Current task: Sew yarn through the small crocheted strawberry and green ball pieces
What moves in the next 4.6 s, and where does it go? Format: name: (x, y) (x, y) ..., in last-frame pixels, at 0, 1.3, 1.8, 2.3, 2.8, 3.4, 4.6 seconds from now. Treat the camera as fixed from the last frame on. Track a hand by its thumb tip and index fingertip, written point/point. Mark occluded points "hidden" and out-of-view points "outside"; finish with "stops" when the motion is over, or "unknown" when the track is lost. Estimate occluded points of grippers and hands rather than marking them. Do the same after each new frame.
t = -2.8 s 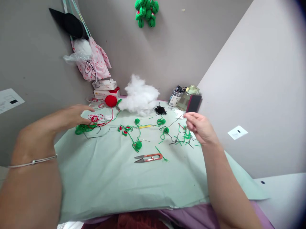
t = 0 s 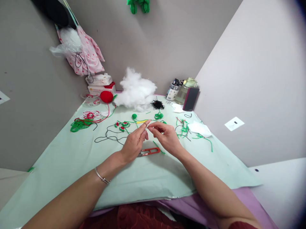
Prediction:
long black yarn strand: (109, 134) (110, 135) (109, 135) (109, 134) (108, 134) (108, 135) (143, 108)
thin sewing needle: (148, 127) (148, 127) (148, 126) (147, 128) (148, 127) (147, 128) (186, 110)
left hand: (146, 132)/(150, 121) (145, 132)/(151, 124) (144, 133)/(150, 127) (144, 133)/(150, 131) (148, 128)/(145, 128) (147, 128)/(145, 130) (108, 111)/(106, 108)
right hand: (150, 129)/(147, 130) (150, 129)/(148, 131) (150, 129)/(148, 131) (150, 130)/(148, 133) (151, 129)/(150, 132) (150, 130)/(148, 133) (187, 109)/(189, 111)

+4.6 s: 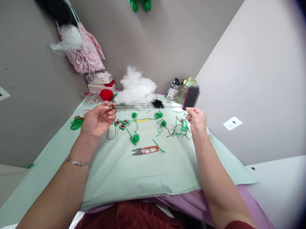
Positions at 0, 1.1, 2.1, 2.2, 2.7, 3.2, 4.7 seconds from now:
long black yarn strand: (143, 107) (140, 103) (157, 127) (159, 129) (161, 132) (146, 132) (154, 131)
thin sewing needle: (185, 109) (206, 104) hidden hidden hidden hidden (157, 122)
left hand: (109, 109)/(107, 106) (76, 108)/(71, 103) unknown
right hand: (186, 108)/(189, 110) (212, 107)/(214, 105) (203, 106)/(204, 105) (178, 110)/(176, 108) (159, 119)/(160, 123) (148, 130)/(149, 135) (159, 122)/(163, 129)

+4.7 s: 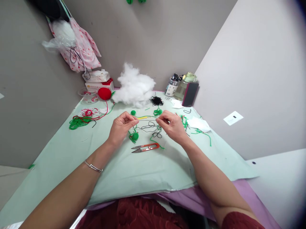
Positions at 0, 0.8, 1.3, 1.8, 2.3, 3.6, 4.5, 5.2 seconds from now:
small green crocheted ball: (135, 136) (136, 136) (136, 118) (142, 120) (143, 123) (143, 123) (143, 132) (144, 132)
long black yarn strand: (153, 128) (160, 132) (161, 130) (154, 136) (153, 139) (154, 136) (152, 138) (152, 140)
thin sewing needle: (155, 119) (162, 116) (166, 115) (146, 127) (147, 128) hidden hidden hidden
left hand: (140, 121)/(133, 122) (138, 136)/(138, 135) (137, 122)/(136, 117) (140, 120)/(140, 117) (146, 127)/(139, 121) (147, 128)/(144, 120) (145, 135)/(144, 131) (146, 137)/(142, 131)
right hand: (157, 119)/(162, 126) (169, 120)/(168, 129) (168, 118)/(163, 116) (148, 128)/(147, 131) (147, 127)/(149, 131) (148, 129)/(149, 130) (149, 132)/(147, 132) (148, 135)/(147, 135)

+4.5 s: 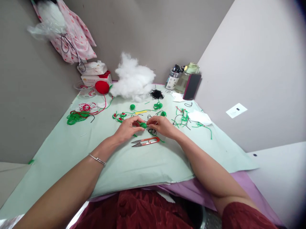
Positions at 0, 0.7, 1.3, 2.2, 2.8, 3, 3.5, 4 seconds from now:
left hand: (145, 130)/(144, 125) (146, 131)/(142, 126) (145, 120)/(140, 124) (141, 129)/(147, 118) (147, 128)/(145, 123) (147, 130)/(145, 125) (147, 130)/(145, 125) (147, 132)/(145, 128)

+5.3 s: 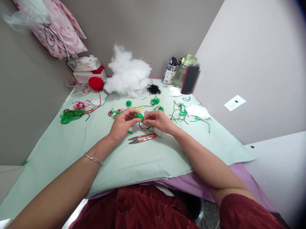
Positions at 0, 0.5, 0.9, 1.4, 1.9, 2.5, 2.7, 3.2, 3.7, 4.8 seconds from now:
small green crocheted ball: (140, 117) (136, 112) (136, 111) (139, 115) (139, 114) (139, 114) (139, 114) (140, 116) (140, 121) (141, 123)
long black yarn strand: (146, 128) (148, 128) (151, 124) (151, 128) (151, 127) (150, 126) (150, 126) (151, 127) (146, 130) (146, 131)
thin sewing needle: hidden (139, 117) (143, 109) hidden hidden hidden hidden hidden hidden hidden
left hand: (141, 119)/(139, 115) (136, 113)/(134, 109) (136, 112)/(133, 108) (141, 116)/(137, 113) (141, 117)/(138, 112) (141, 117)/(137, 111) (141, 118)/(137, 112) (141, 118)/(137, 114) (142, 123)/(139, 120) (142, 126)/(140, 122)
right hand: (143, 123)/(144, 123) (140, 120)/(141, 121) (151, 108)/(152, 111) (142, 119)/(143, 120) (142, 117)/(140, 119) (143, 116)/(142, 115) (144, 115)/(142, 116) (144, 121)/(143, 119) (138, 123)/(142, 125) (140, 126)/(142, 127)

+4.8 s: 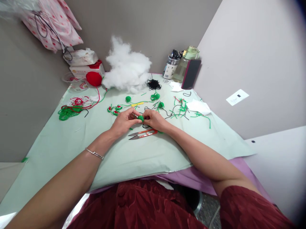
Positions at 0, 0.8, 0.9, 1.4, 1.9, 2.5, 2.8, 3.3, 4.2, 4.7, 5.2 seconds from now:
small green crocheted ball: (141, 118) (141, 118) (140, 117) (140, 117) (139, 117) (140, 113) (141, 114) (142, 113) (140, 118) (135, 114) (137, 114)
long black yarn strand: (146, 127) (148, 127) (148, 126) (148, 127) (147, 126) (151, 123) (151, 123) (151, 119) (147, 121) (156, 111) (147, 114)
thin sewing needle: hidden hidden hidden hidden hidden (144, 109) (144, 110) (149, 101) hidden hidden hidden
left hand: (142, 121)/(140, 117) (142, 122)/(141, 118) (141, 120)/(140, 116) (141, 119)/(139, 117) (139, 118)/(139, 117) (143, 119)/(140, 112) (144, 121)/(141, 114) (144, 116)/(141, 115) (141, 116)/(138, 116) (135, 112)/(134, 112) (138, 112)/(136, 112)
right hand: (140, 121)/(142, 123) (143, 123)/(141, 120) (142, 121)/(141, 119) (141, 121)/(141, 120) (140, 120)/(140, 120) (143, 111)/(144, 113) (143, 110)/(145, 112) (152, 102)/(153, 103) (157, 93)/(159, 97) (176, 89)/(175, 85) (150, 106)/(150, 110)

